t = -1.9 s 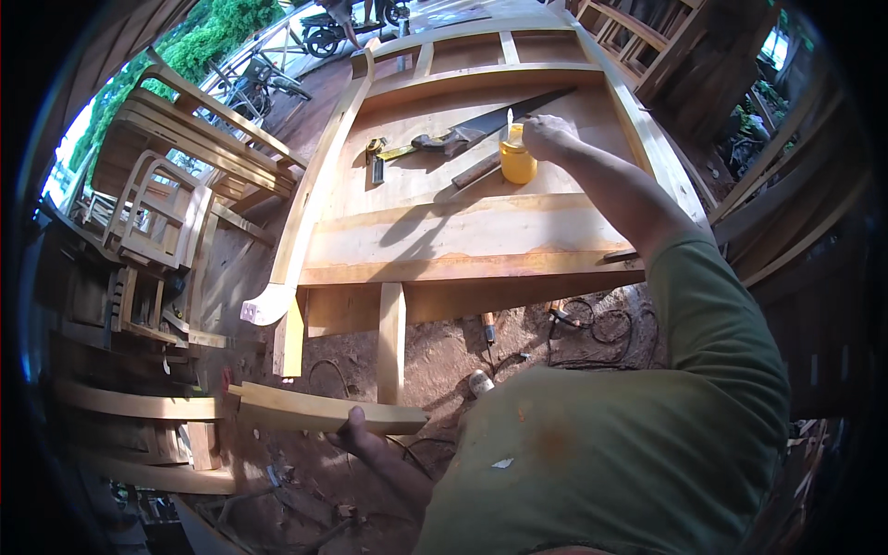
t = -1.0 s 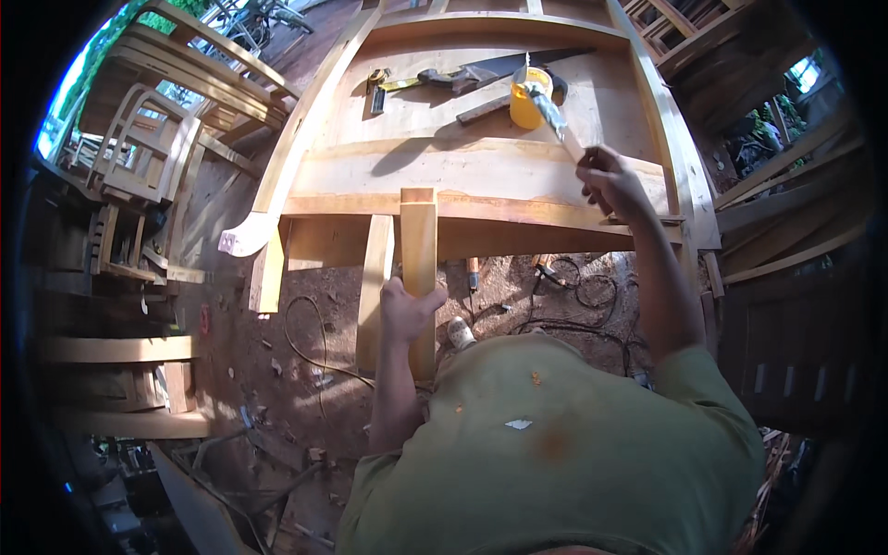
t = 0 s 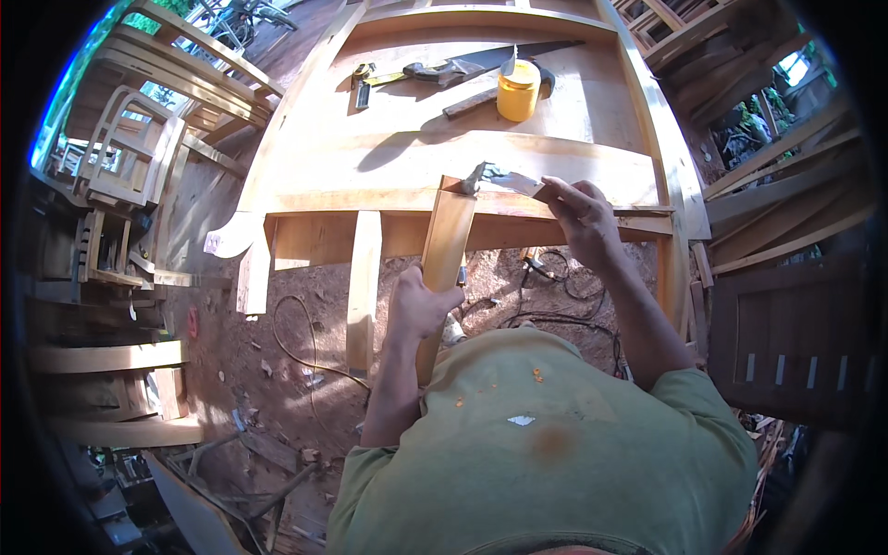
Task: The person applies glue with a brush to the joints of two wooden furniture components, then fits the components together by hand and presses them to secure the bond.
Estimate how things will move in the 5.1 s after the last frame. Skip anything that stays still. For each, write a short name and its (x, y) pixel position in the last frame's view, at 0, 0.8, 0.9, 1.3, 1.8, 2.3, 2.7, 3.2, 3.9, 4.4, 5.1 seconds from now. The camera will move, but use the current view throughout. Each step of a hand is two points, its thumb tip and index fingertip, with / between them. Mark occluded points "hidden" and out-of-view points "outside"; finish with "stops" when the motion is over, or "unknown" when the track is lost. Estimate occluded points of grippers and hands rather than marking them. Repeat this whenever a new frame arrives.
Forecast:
wooden rail with tenon ends: (441, 271) (453, 269) (454, 265) (451, 268) (462, 260) (414, 241) (437, 266) (446, 274) (450, 272) stops
flat wooden glue applicator stick: (530, 187) (506, 192) (514, 178) (533, 166) (525, 166) (549, 184) (511, 167) (512, 166) (538, 176) (538, 176) (520, 152)
left hand: (456, 293)/(441, 281) (469, 291)/(446, 272) (467, 290)/(445, 271) (467, 286)/(443, 271) (476, 283)/(452, 269) (414, 270)/(429, 227) (405, 213)/(461, 236) (418, 215)/(470, 244) (422, 213)/(471, 242) (426, 210)/(475, 243) (434, 213)/(480, 242)
right hand: (551, 204)/(545, 185) (531, 203)/(528, 183) (531, 198)/(529, 181) (546, 186)/(545, 167) (537, 186)/(540, 167) (557, 195)/(549, 176) (527, 175)/(516, 160) (531, 173)/(527, 161) (549, 182)/(545, 169) (551, 185)/(552, 173) (530, 168)/(530, 154)

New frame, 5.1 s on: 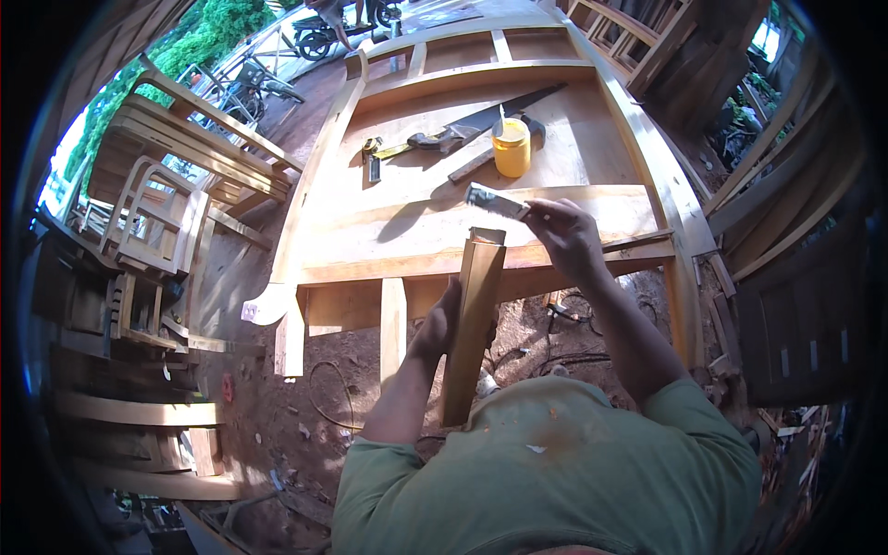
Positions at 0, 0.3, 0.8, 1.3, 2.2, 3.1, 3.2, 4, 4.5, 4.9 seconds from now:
wooden rail with tenon ends: (473, 327) (472, 330) (469, 329) (483, 307) (427, 195) (363, 267) (363, 269) (359, 259) (335, 249) (367, 235)
flat wooden glue applicator stick: (516, 210) (501, 237) (500, 235) (553, 211) (604, 244) (504, 288) (515, 289) (497, 273) (542, 241) (513, 223)
left hand: (448, 275)/(493, 296) (452, 276)/(495, 300) (448, 277)/(490, 291) (507, 285)/(487, 300) (446, 191)/(459, 190) (330, 271)/(347, 242) (330, 271)/(347, 242) (332, 265)/(348, 236) (302, 250)/(318, 220) (336, 227)/(335, 223)
right hand: (527, 223)/(526, 210) (516, 241)/(513, 229) (513, 238)/(511, 226) (564, 223)/(565, 211) (611, 238)/(600, 235) (507, 282)/(510, 287) (514, 276)/(517, 281) (496, 265)/(497, 272) (546, 242)/(541, 235) (518, 236)/(519, 239)

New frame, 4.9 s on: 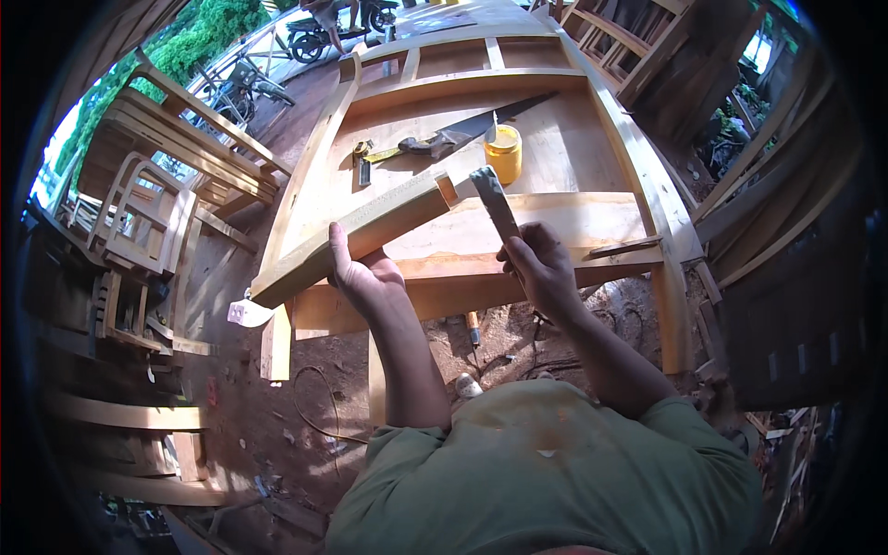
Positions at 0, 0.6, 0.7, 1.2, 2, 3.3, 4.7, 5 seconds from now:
wooden rail with tenon ends: (358, 236) (369, 240) (368, 239) (371, 239) (369, 242) (290, 461) (443, 327) (514, 309)
flat wooden glue applicator stick: (505, 226) (483, 216) (487, 214) (486, 208) (480, 209) (527, 141) (533, 151) (533, 151)
left hand: (328, 227)/(326, 224) (341, 232)/(348, 228) (343, 231)/(349, 228) (347, 233)/(354, 227) (345, 235)/(351, 230) (306, 494)/(278, 484) (470, 391)/(469, 344) (518, 360)/(518, 322)
right hand: (509, 239)/(511, 243) (488, 227)/(493, 228) (493, 226)/(498, 226) (489, 219)/(496, 218) (488, 222)/(493, 222) (533, 142)/(541, 153) (656, 283)/(650, 303) (653, 306)/(646, 319)

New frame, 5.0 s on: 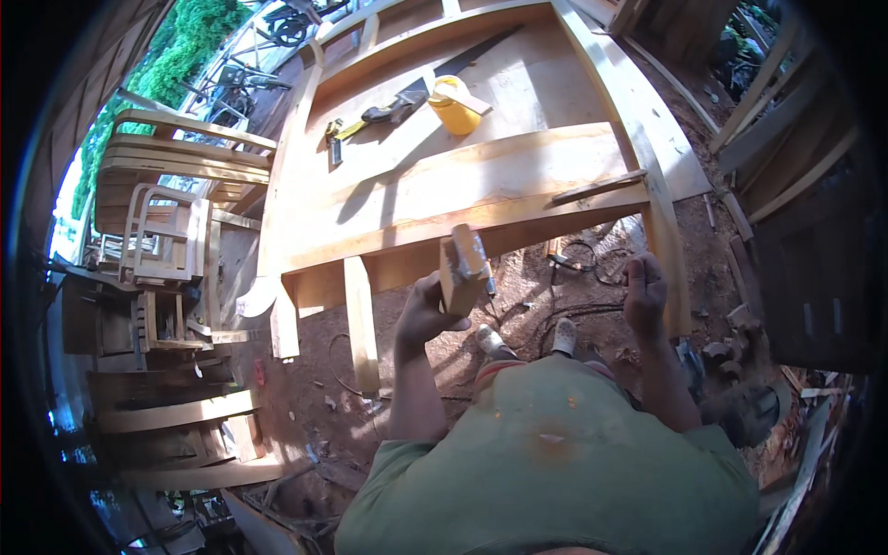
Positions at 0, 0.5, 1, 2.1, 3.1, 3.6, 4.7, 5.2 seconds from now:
wooden rail with tenon ends: (462, 273) (587, 258) (546, 290) (503, 312) (493, 302) (491, 306) (493, 328) (493, 328)
left hand: (471, 327)/(467, 286) (601, 303)/(595, 284) (540, 285)/(540, 287) (521, 267)/(525, 277) (447, 203)/(445, 206) (447, 201)/(446, 206) (425, 193)/(419, 191) (415, 192)/(404, 193)
right hand: (635, 258)/(628, 272) (584, 315)/(594, 285) (568, 337)/(571, 300) (528, 320)/(534, 300) (520, 317)/(530, 295) (520, 313)/(532, 288) (454, 268)/(475, 232) (647, 356)/(653, 344)

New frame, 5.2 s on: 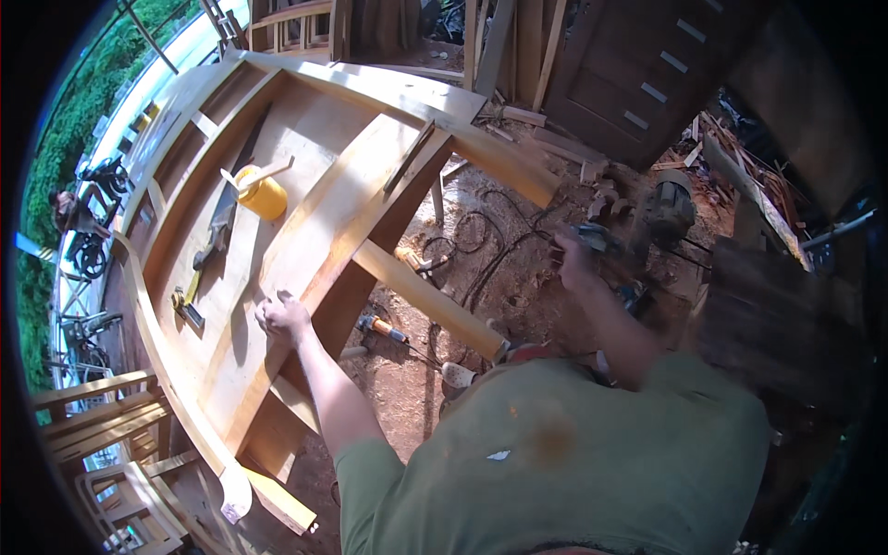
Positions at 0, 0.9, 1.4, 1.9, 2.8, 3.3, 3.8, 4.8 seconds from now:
flat wooden glue applicator stick: (266, 172) (266, 172) (273, 166) (294, 531) outside outside outside outside
yellow glue jar: (261, 194) (261, 194) (258, 176) (258, 501) outside outside outside outside
left hand: (279, 288)/(271, 299) (283, 238)/(267, 245) (273, 173)/(246, 179) (269, 498)/(236, 514) outside outside outside outside
right hand: (554, 234)/(549, 225) (478, 177)/(478, 171) (529, 226)/(527, 214) (411, 212)/(407, 219) outside outside outside outside

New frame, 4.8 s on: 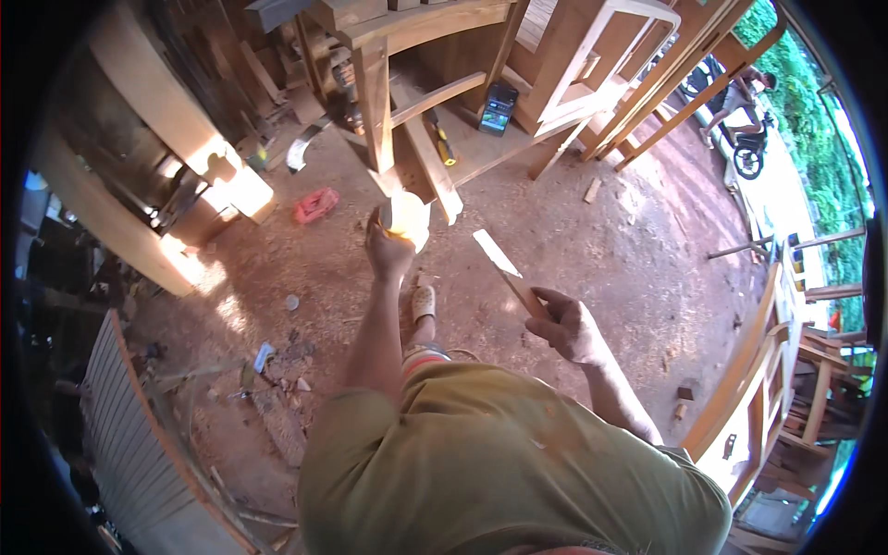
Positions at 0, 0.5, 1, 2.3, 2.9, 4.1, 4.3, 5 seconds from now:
flat wooden glue applicator stick: (516, 282) (442, 162) (425, 178) stops
yellow glue jar: (404, 222) (407, 170) stops
left hand: (409, 230)/(390, 208) (414, 190)/(392, 169) (397, 286)/(381, 291) (464, 226)/(466, 245) (511, 151)/(524, 176) (493, 112)/(504, 124) (493, 112)/(504, 124) (498, 257)/(489, 256)
right hand: (529, 326)/(535, 294) (452, 200)/(454, 182) (410, 205)/(422, 197) (588, 388)/(579, 393) (558, 423)/(556, 426) (582, 410)/(579, 414) stops

